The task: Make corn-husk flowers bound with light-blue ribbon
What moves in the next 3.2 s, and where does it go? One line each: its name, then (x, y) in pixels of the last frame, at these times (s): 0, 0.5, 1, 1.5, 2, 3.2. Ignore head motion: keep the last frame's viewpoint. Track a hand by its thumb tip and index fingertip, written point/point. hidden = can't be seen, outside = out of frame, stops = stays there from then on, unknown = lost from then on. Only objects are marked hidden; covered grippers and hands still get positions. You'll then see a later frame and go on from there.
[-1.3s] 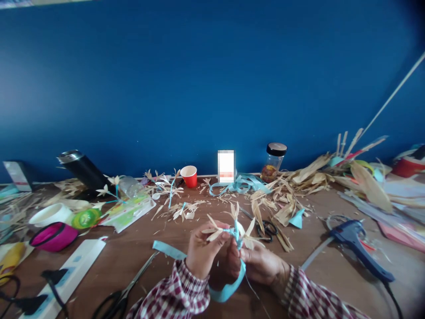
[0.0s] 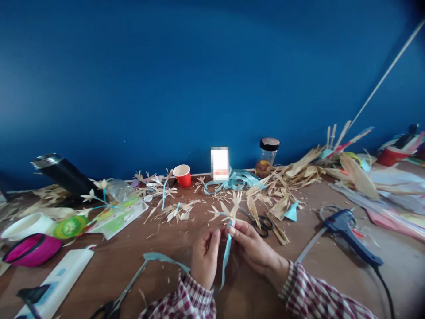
left hand: (221, 230)/(226, 233) (226, 237)/(223, 241) (227, 237)/(224, 228) (220, 230)/(228, 243) (227, 241)/(225, 243) (230, 240)/(226, 243)

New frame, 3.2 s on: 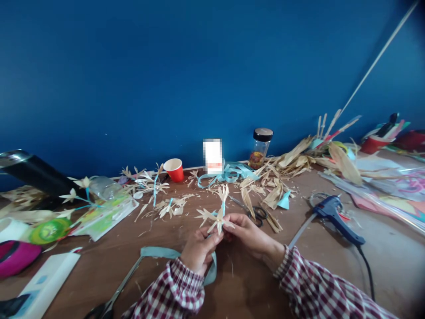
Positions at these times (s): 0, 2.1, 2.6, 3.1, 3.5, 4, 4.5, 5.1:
corn-husk flower sprig with blue-wrapped stem: (218, 217) (173, 220) (181, 214) (210, 207) (209, 211) stops
single corn-husk flower with short blue stem: (169, 206) (186, 181) (220, 187) (223, 202) (226, 205) (225, 207) (224, 211) (223, 212)
long light-blue ribbon strip: (165, 253) (143, 259) (148, 260) (160, 257) (157, 253) stops
left hand: (225, 232)/(221, 235) (187, 228)/(193, 230) (195, 223)/(195, 224) (219, 217)/(220, 223) (216, 220)/(218, 226) (219, 223)/(221, 228) (217, 223)/(220, 228) (217, 222)/(218, 230)
right hand: (226, 223)/(223, 231) (187, 186)/(190, 191) (218, 191)/(220, 192) (222, 213)/(224, 213) (223, 215)/(225, 214) (221, 218)/(220, 216) (220, 220)/(220, 218) (219, 220)/(219, 222)

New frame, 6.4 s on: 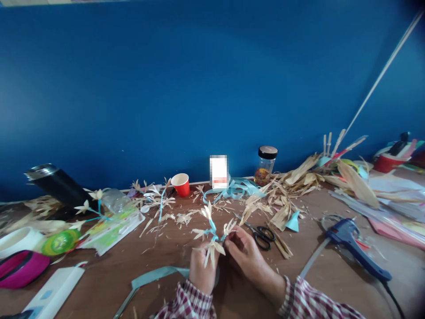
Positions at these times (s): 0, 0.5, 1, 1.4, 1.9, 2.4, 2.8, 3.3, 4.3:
corn-husk flower sprig with blue-wrapped stem: (211, 235) (229, 248) (231, 248) (230, 246) (229, 243) (230, 242) (233, 252) (236, 247) (236, 242)
single corn-husk flower with short blue stem: (228, 231) (249, 252) (252, 253) (250, 249) (249, 245) hidden hidden hidden hidden
long light-blue ribbon strip: (159, 273) (160, 274) (166, 273) (169, 272) (169, 271) (169, 267) (167, 270) stops
left hand: (220, 244)/(226, 247) (238, 262)/(233, 255) (241, 262)/(241, 262) (241, 262)/(238, 268) (240, 257)/(242, 266) (230, 254)/(235, 256) (233, 259)/(238, 262) (239, 262)/(240, 267) (233, 257)/(235, 263)
right hand: (226, 239)/(226, 240) (230, 225)/(230, 236) (239, 246)/(231, 240) (235, 241)/(234, 239) (233, 239)/(231, 233) (246, 206)/(241, 207) (219, 244)/(213, 231) (234, 244)/(234, 237) (234, 229)/(230, 226)

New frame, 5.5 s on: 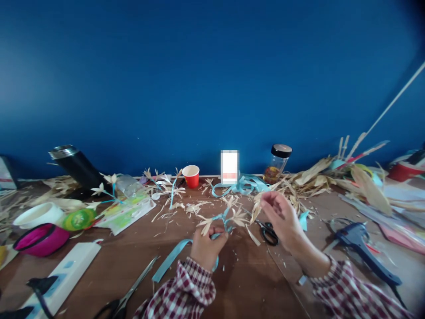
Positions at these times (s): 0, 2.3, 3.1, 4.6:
left hand: (228, 233)/(224, 235) (237, 235)/(230, 237) stops
right hand: (259, 202)/(259, 199) (239, 231)/(239, 235) stops

